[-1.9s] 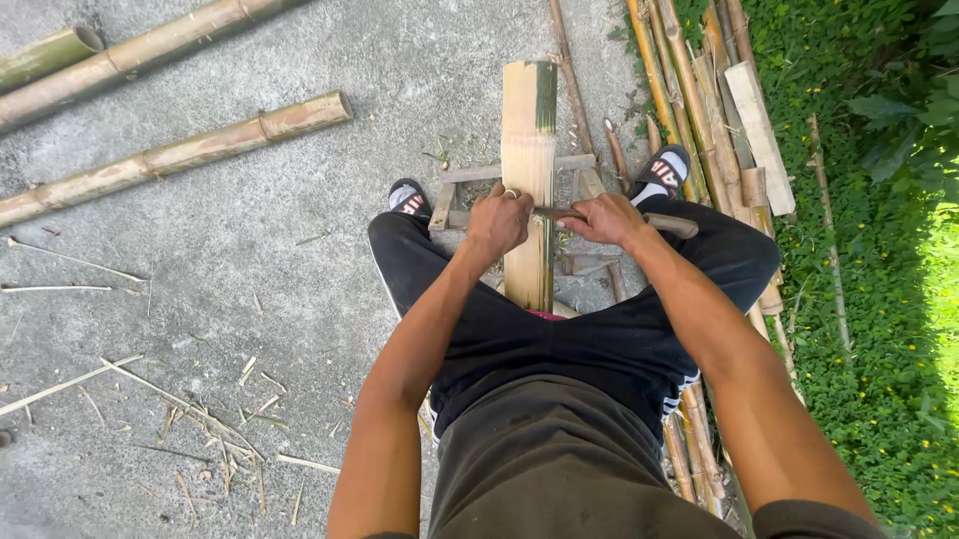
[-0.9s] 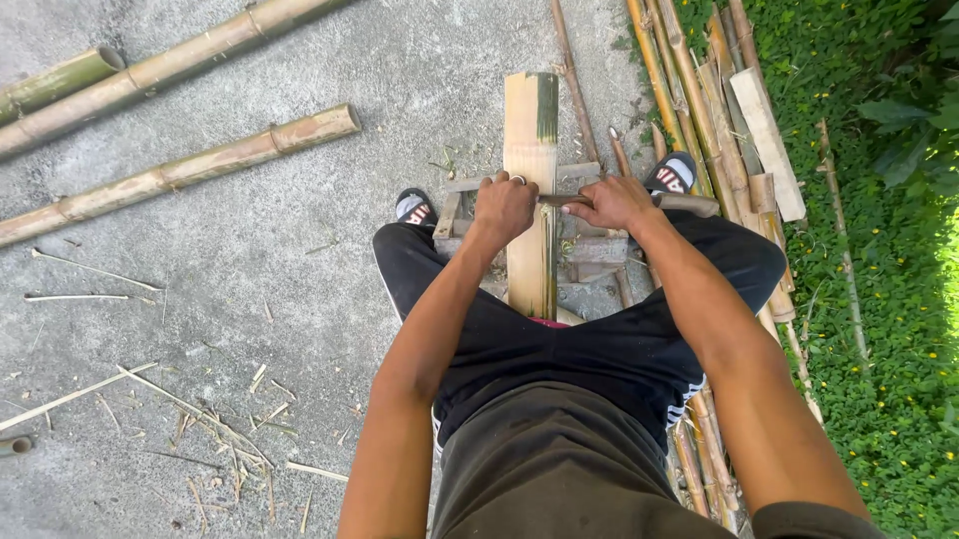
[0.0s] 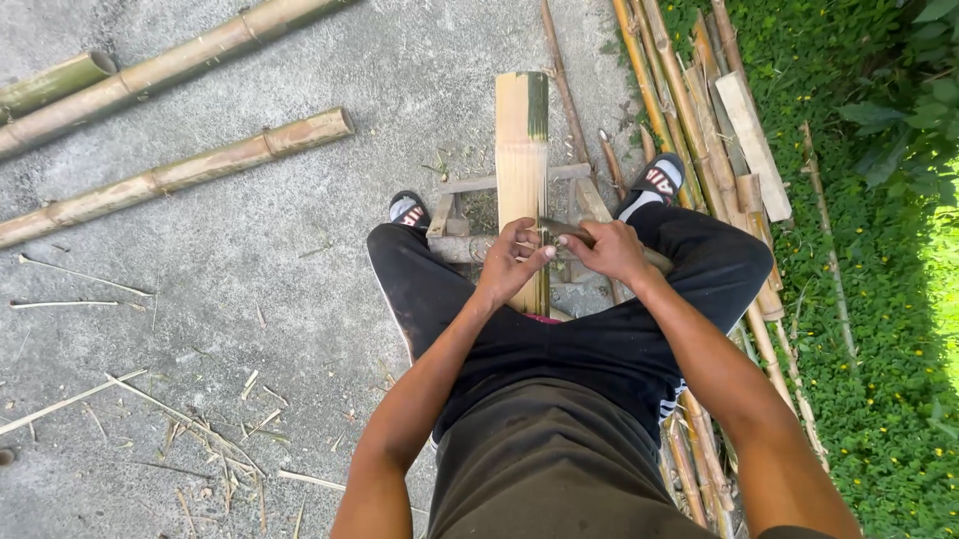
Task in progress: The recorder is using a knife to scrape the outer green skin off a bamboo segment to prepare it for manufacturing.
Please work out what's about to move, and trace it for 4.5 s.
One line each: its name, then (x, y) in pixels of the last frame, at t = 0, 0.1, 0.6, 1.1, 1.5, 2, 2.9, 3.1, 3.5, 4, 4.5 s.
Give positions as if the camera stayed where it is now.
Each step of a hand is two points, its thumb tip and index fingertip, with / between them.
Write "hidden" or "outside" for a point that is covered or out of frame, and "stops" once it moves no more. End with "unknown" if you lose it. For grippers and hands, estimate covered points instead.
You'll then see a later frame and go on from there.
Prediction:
large knife with wooden handle: (602, 243) (597, 244) (612, 204) (608, 196) (610, 214) (611, 270) (605, 232) (607, 251) (606, 282) (607, 258) (606, 288)
left hand: (551, 254)/(530, 223) (555, 254)/(541, 221) (538, 205)/(533, 191) (527, 182)/(520, 183) (530, 209)/(523, 210) (529, 272)/(523, 273) (526, 219)/(520, 220) (527, 245)/(519, 246) (524, 288)/(521, 285) (522, 256)/(514, 257) (521, 300)/(516, 301)
right hand: (562, 240)/(583, 242) (557, 241)/(570, 242) (563, 209)/(582, 208) (558, 202)/(576, 199) (560, 224)/(580, 222) (562, 285)/(585, 280) (554, 237)/(577, 237) (555, 259)/(579, 256) (557, 298)/(576, 290) (555, 268)/(575, 265) (556, 310)/(574, 299)

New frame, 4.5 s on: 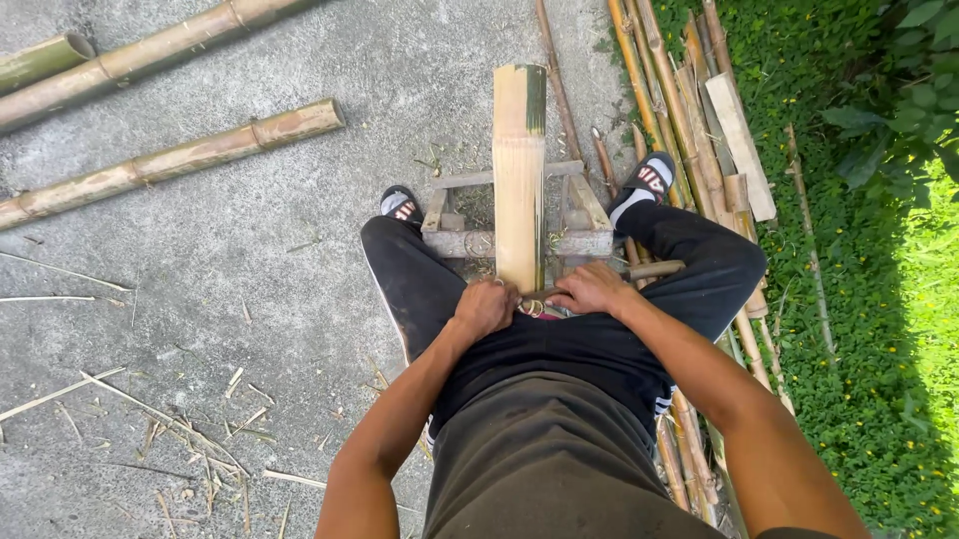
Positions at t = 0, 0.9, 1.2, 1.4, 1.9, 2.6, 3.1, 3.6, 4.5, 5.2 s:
large knife with wooden handle: (598, 283) (721, 205) (698, 281) (683, 286) (677, 257) (672, 254) (670, 263) (670, 253) (623, 101) (625, 71)
partly scraped split bamboo segment: (518, 186) (518, 186) (518, 186) (518, 186) (518, 192) (522, 195) (513, 206) (524, 195) (522, 185) (522, 185)
left hand: (514, 294)/(509, 295) (535, 305)/(545, 281) (518, 307)/(527, 303) (490, 259)/(473, 236) (545, 214)/(479, 178) (535, 215)/(497, 170) (536, 233)/(482, 193) (514, 212)/(510, 206) (502, 96)/(512, 84) (503, 87)/(511, 74)
right hand: (549, 304)/(567, 294) (698, 180)/(701, 201) (700, 223)/(688, 249) (671, 227)/(667, 250) (665, 198)/(663, 222) (660, 185)/(657, 212) (659, 203)/(659, 228) (643, 215)/(640, 230) (557, 99)/(574, 100) (555, 91)/(581, 89)

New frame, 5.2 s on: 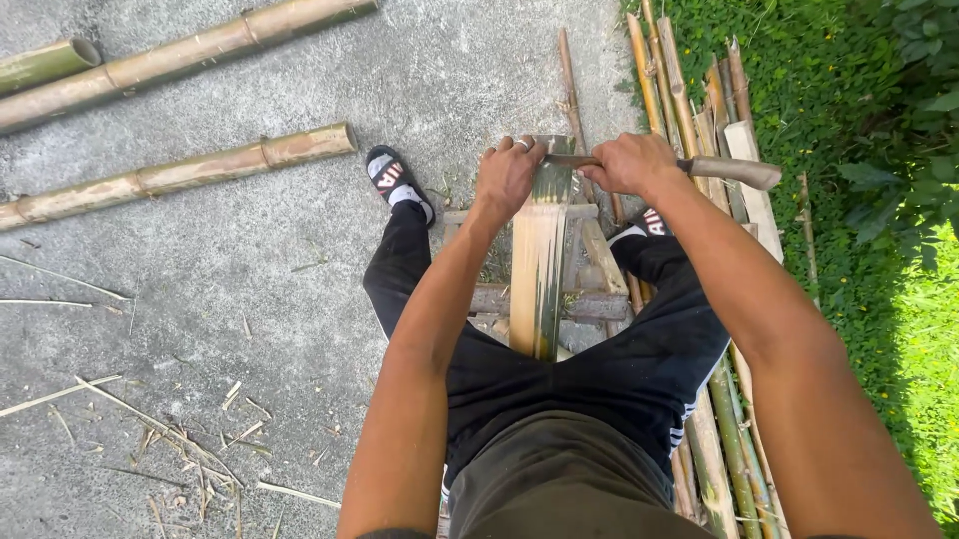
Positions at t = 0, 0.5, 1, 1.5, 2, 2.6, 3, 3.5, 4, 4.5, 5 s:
large knife with wooden handle: (653, 165) (644, 210) (648, 146) (654, 182) (645, 219) (653, 145) (651, 181) (645, 184) (653, 157) (656, 174) (659, 192)
left hand: (530, 162)/(539, 150) (529, 209)/(529, 206) (527, 140)/(529, 136) (528, 182)/(534, 174) (528, 227)/(527, 224) (535, 131)/(538, 126) (531, 179)/(527, 180) (524, 172)/(528, 166) (530, 139)/(531, 138) (531, 160)/(534, 158) (530, 191)/(533, 186)
right hand: (582, 174)/(607, 172) (577, 221)/(597, 214) (574, 151)/(598, 151) (577, 185)/(601, 180) (576, 234)/(596, 226) (577, 148)/(600, 147) (575, 191)/(597, 186) (570, 189)/(589, 182) (573, 155)/(593, 153) (578, 178)/(593, 174) (579, 203)/(597, 198)

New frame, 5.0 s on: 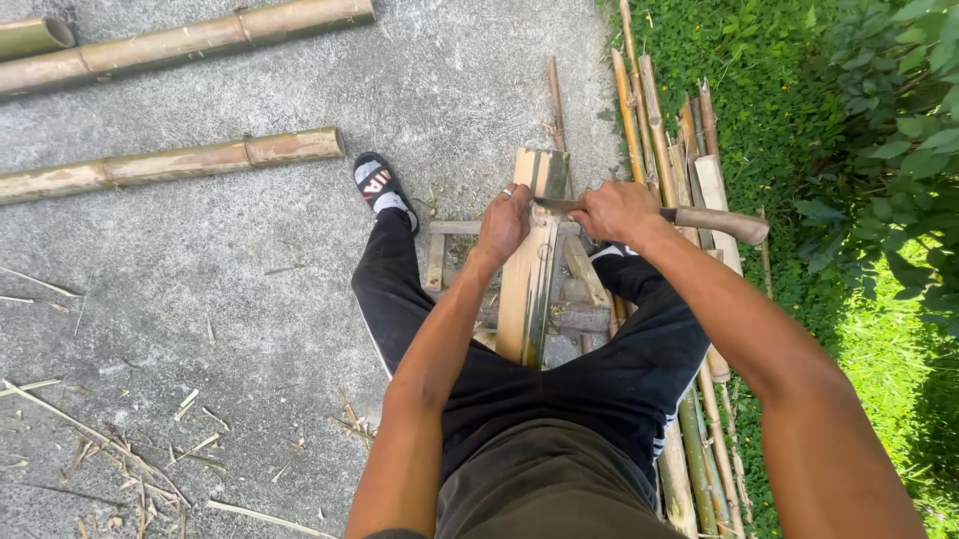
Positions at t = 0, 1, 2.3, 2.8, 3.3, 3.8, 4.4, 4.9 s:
large knife with wooden handle: (647, 213) (641, 159) (634, 179) (628, 180) (612, 213) (618, 187) (615, 171) (612, 198)
left hand: (524, 204)/(527, 199) (520, 151)/(525, 151) (549, 299)/(487, 258) stops
right hand: (572, 218)/(588, 215) (565, 168)/(581, 165) (557, 179)/(578, 173) (550, 181)/(571, 178) (534, 209)/(557, 205) (542, 191)/(559, 186) (539, 176)/(560, 172) (532, 208)/(553, 202)

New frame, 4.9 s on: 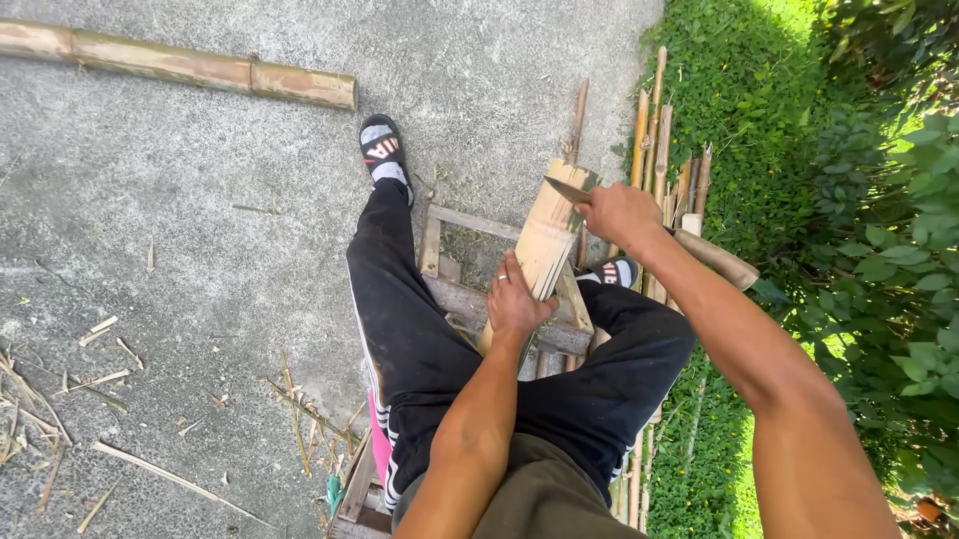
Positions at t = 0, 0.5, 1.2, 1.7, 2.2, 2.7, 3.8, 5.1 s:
large knife with wooden handle: (652, 226) (643, 227) (661, 220) (632, 264) (665, 212) (653, 234) (664, 234) (638, 266)
right hand: (575, 213)/(593, 213) (593, 205)/(604, 205) (599, 194)/(618, 204) (564, 266)/(576, 263) (588, 199)/(609, 202) (579, 213)/(597, 217) (588, 225)/(600, 224) (642, 212)/(631, 222)

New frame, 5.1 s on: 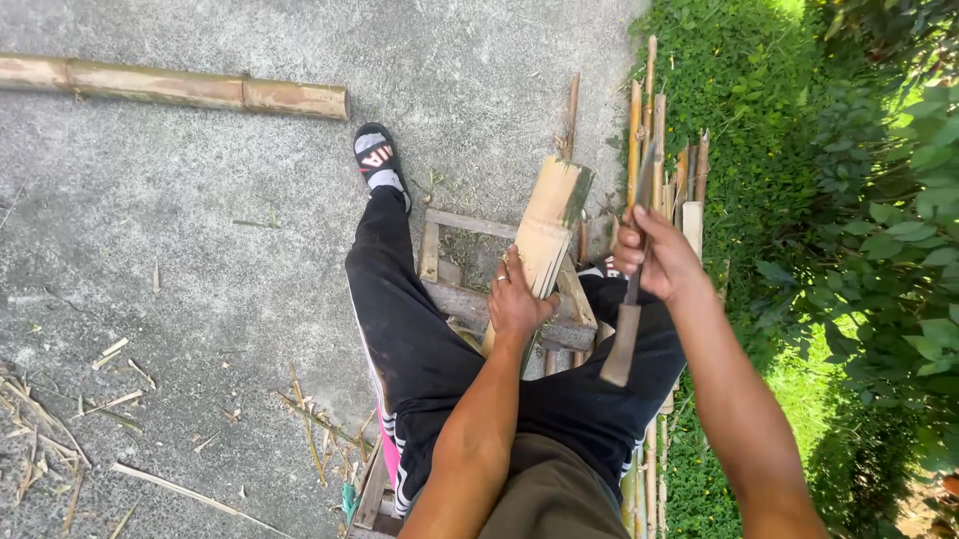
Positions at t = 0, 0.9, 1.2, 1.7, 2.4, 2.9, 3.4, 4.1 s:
large knife with wooden handle: (635, 262) (602, 204) (601, 205) (606, 187) (609, 191) (622, 180) (616, 193) (626, 179)
right hand: (637, 208)/(626, 218) (581, 213)/(582, 184) (600, 217)/(567, 190) (599, 194)/(572, 173) (597, 195)/(574, 169) (611, 192)/(585, 159) (598, 203)/(578, 175) (609, 197)/(584, 177)

